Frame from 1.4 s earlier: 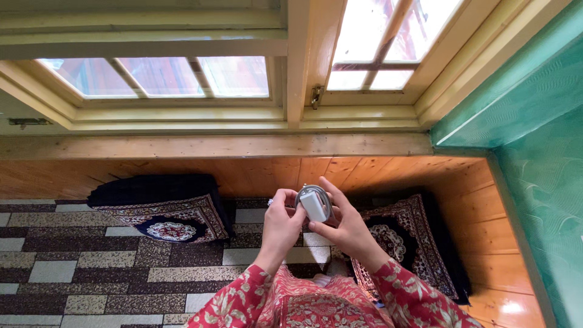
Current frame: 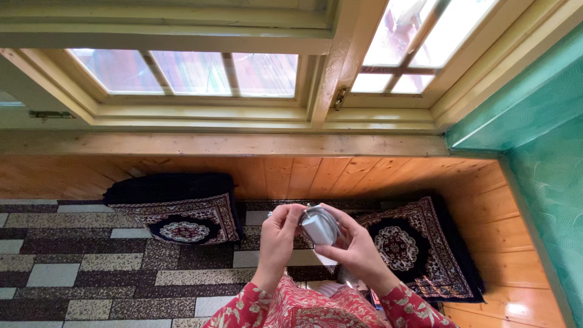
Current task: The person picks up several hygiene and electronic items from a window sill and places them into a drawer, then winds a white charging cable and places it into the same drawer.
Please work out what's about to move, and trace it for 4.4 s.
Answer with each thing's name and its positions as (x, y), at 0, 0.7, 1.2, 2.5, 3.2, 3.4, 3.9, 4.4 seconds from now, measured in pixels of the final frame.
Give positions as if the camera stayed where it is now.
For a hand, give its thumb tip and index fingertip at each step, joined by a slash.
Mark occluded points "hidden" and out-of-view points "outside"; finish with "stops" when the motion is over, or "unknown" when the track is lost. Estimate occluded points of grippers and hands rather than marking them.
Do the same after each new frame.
white charger with coiled cable: (318, 226) (324, 214) (336, 203) (299, 229) (320, 232) (328, 233) (334, 224) (357, 220)
left hand: (295, 208)/(306, 209) (299, 199)/(298, 198) (310, 208)/(311, 207) (292, 235)/(288, 228) (292, 234)/(301, 229) (301, 230)/(307, 223) (324, 220)/(323, 216) (332, 217)/(336, 217)
right hand: (317, 251)/(320, 207) (332, 226)/(331, 197) (346, 213)/(342, 194) (297, 244)/(300, 220) (324, 238)/(317, 224) (341, 234)/(326, 227) (346, 225)/(347, 208) (349, 233)/(361, 201)

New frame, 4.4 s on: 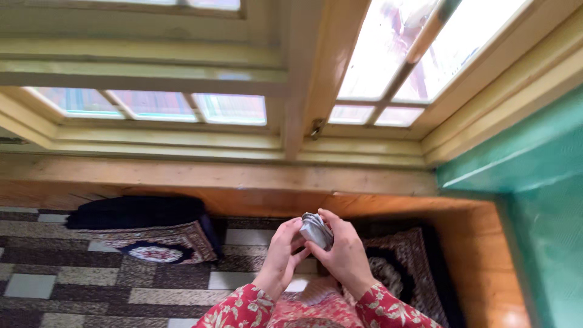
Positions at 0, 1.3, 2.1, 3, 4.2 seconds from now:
white charger with coiled cable: (316, 231) (384, 191) (402, 194) hidden hidden
left hand: (295, 223)/(301, 220) (303, 206)/(307, 205) (272, 227)/(278, 224) outside outside
right hand: (310, 243)/(323, 209) (389, 200)/(385, 181) (347, 206)/(342, 200) outside outside

